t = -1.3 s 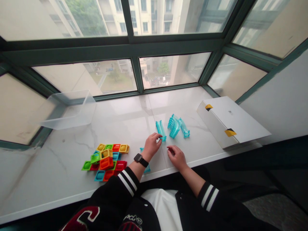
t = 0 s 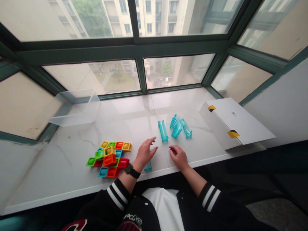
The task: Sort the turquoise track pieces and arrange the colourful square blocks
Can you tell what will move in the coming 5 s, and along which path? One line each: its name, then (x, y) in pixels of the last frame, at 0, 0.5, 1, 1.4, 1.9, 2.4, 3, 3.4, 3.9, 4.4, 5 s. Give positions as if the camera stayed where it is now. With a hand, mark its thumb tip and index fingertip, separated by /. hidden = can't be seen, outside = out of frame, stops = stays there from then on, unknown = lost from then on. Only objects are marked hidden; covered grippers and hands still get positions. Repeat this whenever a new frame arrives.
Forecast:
straight turquoise track piece: (148, 166) (148, 166) (144, 167) (140, 163) (148, 156) (147, 156) (153, 155) (159, 147) (162, 140) (162, 130) (162, 130)
left hand: (156, 147)/(156, 138) (144, 167)/(142, 160) (144, 168)/(143, 173) (142, 165)/(142, 169) (150, 164)/(149, 166) (149, 161)/(149, 156) (151, 147)/(150, 143) (155, 141)/(154, 138) (157, 134)/(158, 132) (160, 137)/(161, 136) (161, 138)/(161, 137)
right hand: (171, 150)/(169, 149) (171, 150)/(169, 148) (171, 151)/(169, 149) (165, 155)/(164, 151) (152, 164)/(152, 161) (155, 163)/(154, 160) (161, 161)/(158, 157) (167, 156)/(166, 152) (171, 149)/(166, 148) (167, 137)/(164, 135) (167, 136)/(164, 134)

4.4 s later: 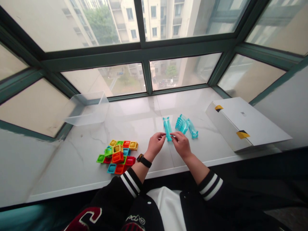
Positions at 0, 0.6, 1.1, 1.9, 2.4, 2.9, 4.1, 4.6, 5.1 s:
left hand: (165, 136)/(166, 135) (166, 138)/(166, 137) (167, 138)/(167, 137) (167, 138)/(167, 137) (167, 139)/(167, 138) (167, 140)/(167, 139) (167, 141)/(167, 141) (159, 158)/(160, 154) (111, 159)/(105, 152)
right hand: (173, 136)/(170, 134) (172, 135)/(169, 134) (173, 136)/(170, 134) (174, 143)/(173, 136) (175, 144)/(173, 136) (175, 143)/(173, 137) (176, 143)/(173, 137) (176, 143)/(175, 142) (175, 148)/(175, 147)

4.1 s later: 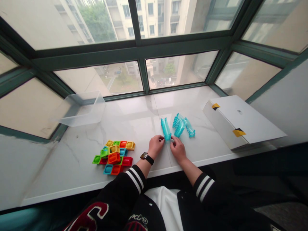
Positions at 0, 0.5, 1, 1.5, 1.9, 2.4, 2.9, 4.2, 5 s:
cluster of colourful square blocks: (114, 157) (114, 157) (114, 157) (120, 156) (132, 157) (138, 157) stops
orange square block: (114, 158) (114, 158) (114, 158) (114, 158) (130, 158) (140, 157) (141, 158) (167, 152) (178, 154)
yellow square block: (114, 150) (114, 150) (114, 150) (114, 150) (130, 149) (137, 149) (137, 149) (144, 154) (145, 152)
green square block: (104, 153) (104, 153) (104, 153) (104, 153) (121, 152) (130, 153) hidden hidden (141, 159)
left hand: (164, 140)/(164, 140) (155, 157)/(157, 154) (107, 160)/(100, 154) (112, 151)/(109, 145) (126, 151)/(123, 145) (135, 155)/(131, 147) (142, 158)/(137, 144) (145, 158)/(146, 147) (144, 157)/(146, 146)
right hand: (173, 142)/(170, 136) (174, 143)/(172, 141) (172, 147)/(172, 146) (172, 148)/(170, 147) (171, 148)/(170, 148) (171, 148)/(169, 148) (171, 148)/(169, 148) (170, 149)/(168, 144) (175, 154)/(175, 146)

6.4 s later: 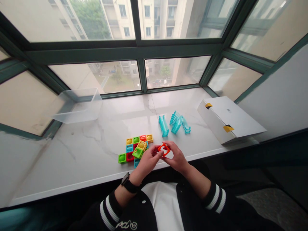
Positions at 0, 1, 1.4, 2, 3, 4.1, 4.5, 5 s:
orange square block: (164, 150) (179, 139) stops
yellow square block: (142, 146) (143, 146) (143, 145) (142, 145) (150, 146) (155, 152) (153, 153) (157, 152)
left hand: (164, 152)/(163, 148) (143, 149)/(142, 141) (144, 149)/(142, 141) (144, 149)/(139, 141) (146, 152)/(144, 144) (149, 161)/(148, 152) (151, 158)/(152, 156) (149, 158)/(147, 151)
right hand: (162, 157)/(163, 143) (177, 142)/(181, 135) (177, 142)/(181, 135) (182, 142)/(186, 135) (155, 148)/(148, 143) (158, 158)/(157, 148) (156, 158)/(155, 149) (161, 155)/(158, 146)

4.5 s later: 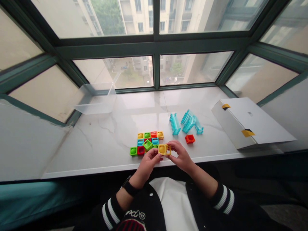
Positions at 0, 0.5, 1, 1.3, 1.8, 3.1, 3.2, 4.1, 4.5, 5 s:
yellow square block: (164, 150) (168, 148) (179, 140) stops
green square block: (148, 145) (148, 145) (148, 145) (148, 145) (148, 145) (148, 145) (148, 145) (148, 145) (148, 145) (157, 150)
left hand: (161, 153)/(162, 152) (159, 154)/(158, 147) (154, 153)/(155, 148) (154, 153)/(154, 149) (154, 152)/(154, 149) (152, 152)/(151, 147) (149, 151)/(148, 146) (148, 150)/(144, 142) (149, 150)/(146, 143) (154, 150)/(155, 148)
right hand: (167, 155)/(166, 145) (171, 153)/(170, 143) (180, 143)/(179, 137) (179, 142)/(178, 137) (178, 142)/(177, 137) (189, 140)/(188, 135) (189, 141)/(188, 135) (182, 146)/(178, 143) (163, 160)/(157, 153) (164, 157)/(161, 143)

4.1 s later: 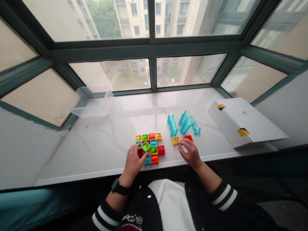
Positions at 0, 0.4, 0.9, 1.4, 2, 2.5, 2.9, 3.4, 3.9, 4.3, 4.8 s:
green square block: (146, 147) (147, 147) (156, 152) (160, 155) (162, 153) (163, 152) (168, 151) (178, 147) (180, 150) (180, 152) (179, 153)
left hand: (147, 152)/(143, 144) (147, 152)/(145, 145) (153, 152)/(153, 149) (158, 151)/(158, 151) (161, 155)/(160, 148) (162, 154)/(162, 147) (165, 157)/(165, 147) (171, 154)/(172, 145) (170, 154)/(172, 149) stops
right hand: (180, 147)/(177, 144) (162, 162)/(156, 155) (162, 159)/(160, 145) (164, 158)/(160, 148) (166, 158)/(162, 148) (166, 156)/(163, 147) (171, 155)/(168, 146) (180, 152)/(178, 142) (183, 154)/(179, 146) stops

